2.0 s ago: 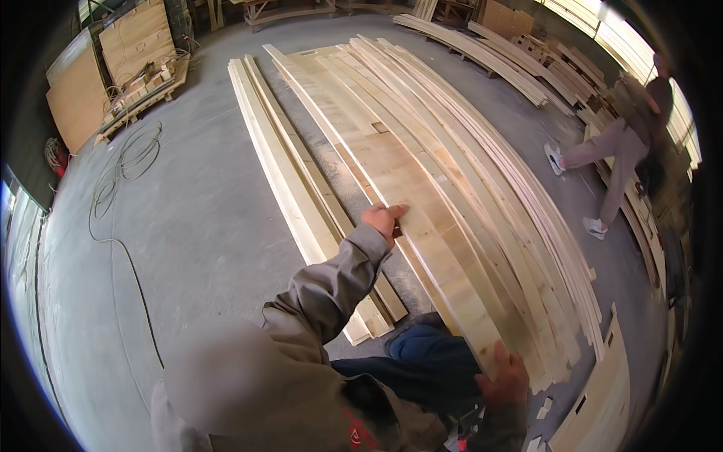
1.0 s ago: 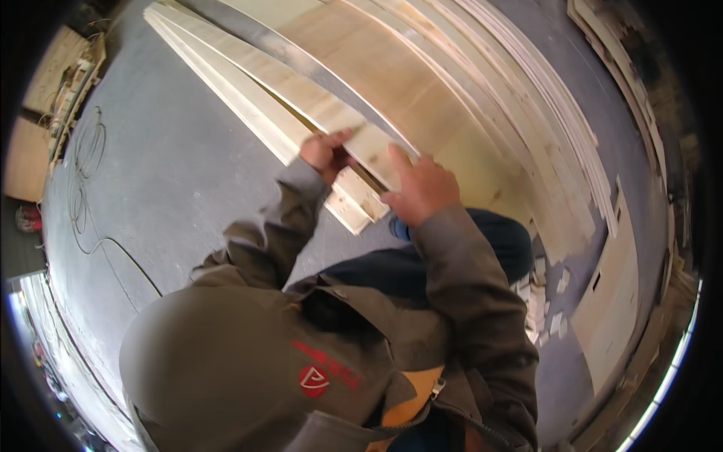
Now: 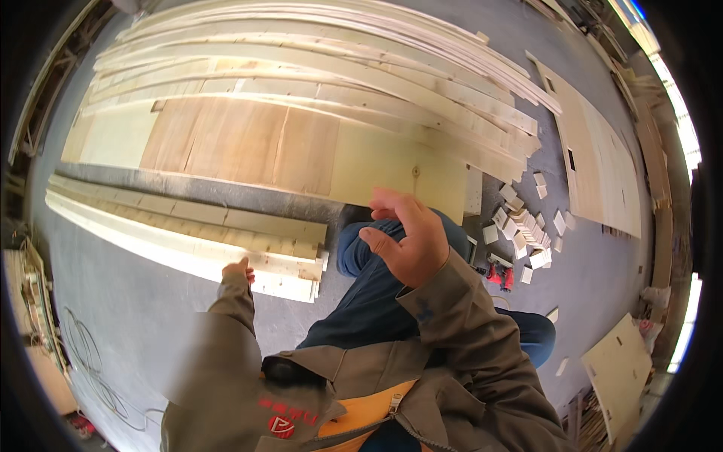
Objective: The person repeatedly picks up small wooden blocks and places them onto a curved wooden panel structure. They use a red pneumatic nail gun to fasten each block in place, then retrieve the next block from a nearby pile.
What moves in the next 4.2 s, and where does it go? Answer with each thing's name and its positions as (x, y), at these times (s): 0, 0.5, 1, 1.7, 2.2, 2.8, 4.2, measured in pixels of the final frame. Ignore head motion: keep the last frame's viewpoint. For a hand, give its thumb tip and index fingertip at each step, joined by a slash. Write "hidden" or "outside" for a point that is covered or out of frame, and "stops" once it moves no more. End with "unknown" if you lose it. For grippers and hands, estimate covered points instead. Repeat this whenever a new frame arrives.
long pale wooden plank: (311, 70) (311, 70) (311, 70) (307, 70) (294, 72) (274, 79) (272, 163)
left hand: (244, 256)/(246, 265) (255, 177)/(255, 183) (343, 84)/(334, 90) (351, 85)/(350, 90) (335, 82)/(331, 88) (326, 96)/(327, 96) (334, 198)/(344, 163)
right hand: (367, 235)/(377, 197) (504, 225)/(517, 206) (501, 179)/(515, 154) (497, 153)/(495, 128) (508, 189)/(501, 162) (517, 187)/(514, 159) (427, 197)/(436, 178)

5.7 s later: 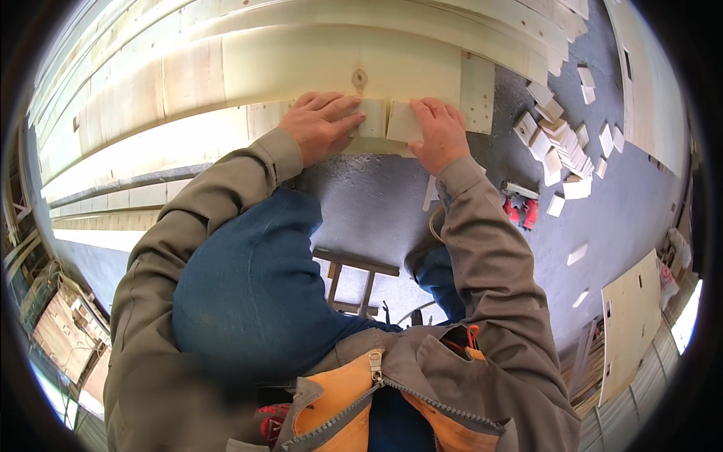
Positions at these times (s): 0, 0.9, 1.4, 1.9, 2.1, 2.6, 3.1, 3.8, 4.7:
red pneumatic nail gun: (520, 208) (520, 208) (520, 208) (520, 208) (520, 208) (518, 205) (558, 232) (433, 173) (394, 145)
left hand: (341, 138)/(362, 116) (359, 139)/(370, 92) (342, 121)/(359, 64) (304, 91)/(322, 50) (309, 95)/(330, 61) (324, 109)/(342, 74) (341, 144)/(356, 89) (380, 139)/(386, 92) (375, 138)/(385, 97)
right hand: (414, 142)/(413, 102) (462, 142)/(483, 101) (523, 179)/(539, 179) (486, 215)/(493, 221) (507, 218)/(507, 239) (509, 195)/(512, 192) (558, 216)/(561, 215) (482, 201)/(476, 188) (384, 204)/(394, 188)

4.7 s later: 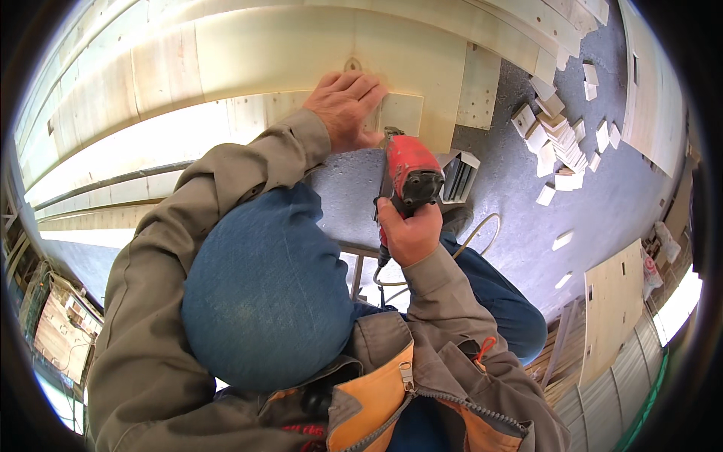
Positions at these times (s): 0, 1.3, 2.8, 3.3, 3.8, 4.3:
red pneumatic nail gun: (409, 179) (391, 158) (397, 134) (400, 116) (399, 114) (400, 110)
right hand: (380, 207)/(391, 189) (360, 207)/(375, 178) (367, 188)/(381, 156) (371, 179)/(386, 143) stops

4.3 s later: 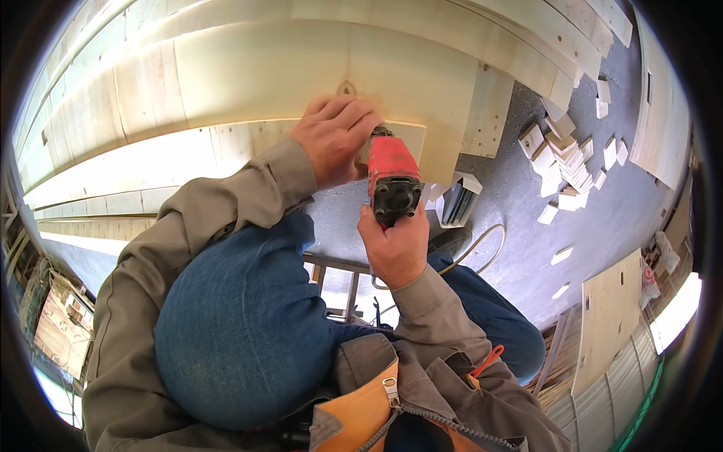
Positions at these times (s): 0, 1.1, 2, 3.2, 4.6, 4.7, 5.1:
red pneumatic nail gun: (393, 177) (388, 185) (389, 187) (385, 194) (387, 208) stops
right hand: (365, 217)/(379, 182) (366, 225)/(383, 179) (360, 222)/(373, 193) (357, 231)/(371, 200) (358, 242)/(370, 212) stops

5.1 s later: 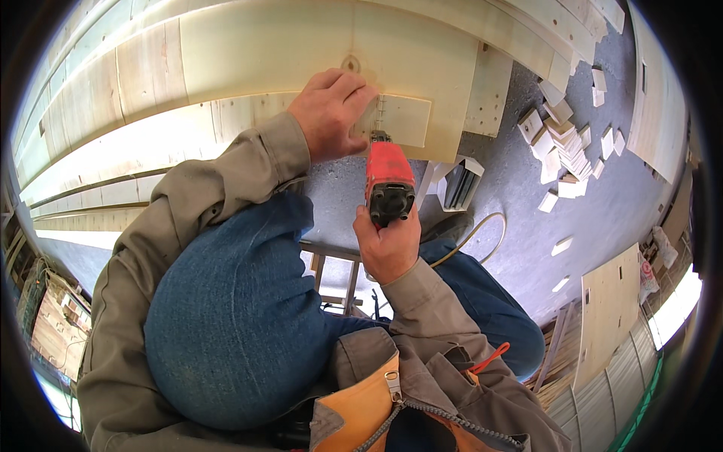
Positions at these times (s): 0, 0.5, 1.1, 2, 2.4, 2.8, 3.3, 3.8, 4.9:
long pale wooden plank: (147, 142) (147, 142) (147, 142) (116, 166) (113, 142) (120, 140) (128, 138) stops
small wooden block: (407, 121) (407, 121) (407, 121) (407, 124) (411, 113) (407, 112) (408, 104) stops
red pneumatic nail gun: (389, 182) (393, 194) (425, 225) (443, 233) (442, 226) (442, 222) (412, 174) (401, 149) (400, 145)
left hand: (366, 137)/(378, 91) (362, 136)/(378, 90) (309, 144)/(318, 83) (302, 136)/(308, 116) (302, 89)/(305, 77) (311, 110)/(330, 86) (315, 115)/(334, 87) (316, 124)/(333, 90) (313, 126)/(332, 92)
right hand: (361, 219)/(374, 187) (363, 231)/(374, 201) (394, 250)/(408, 228) (420, 244)/(430, 221) (418, 242)/(426, 219) (414, 237)/(425, 213) (377, 207)/(390, 183) (364, 179)/(379, 158) (365, 175)/(377, 151)

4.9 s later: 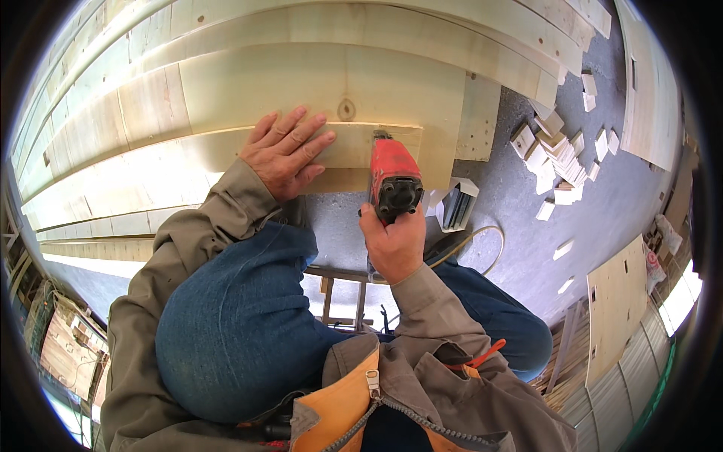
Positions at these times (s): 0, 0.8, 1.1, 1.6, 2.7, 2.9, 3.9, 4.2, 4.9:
red pneumatic nail gun: (395, 181) (391, 189) (390, 189) (389, 196) (390, 207) stops
right hand: (365, 212)/(375, 188) (364, 222)/(375, 194) (364, 222)/(373, 196) (362, 228)/(371, 202) (364, 238)/(373, 214) stops

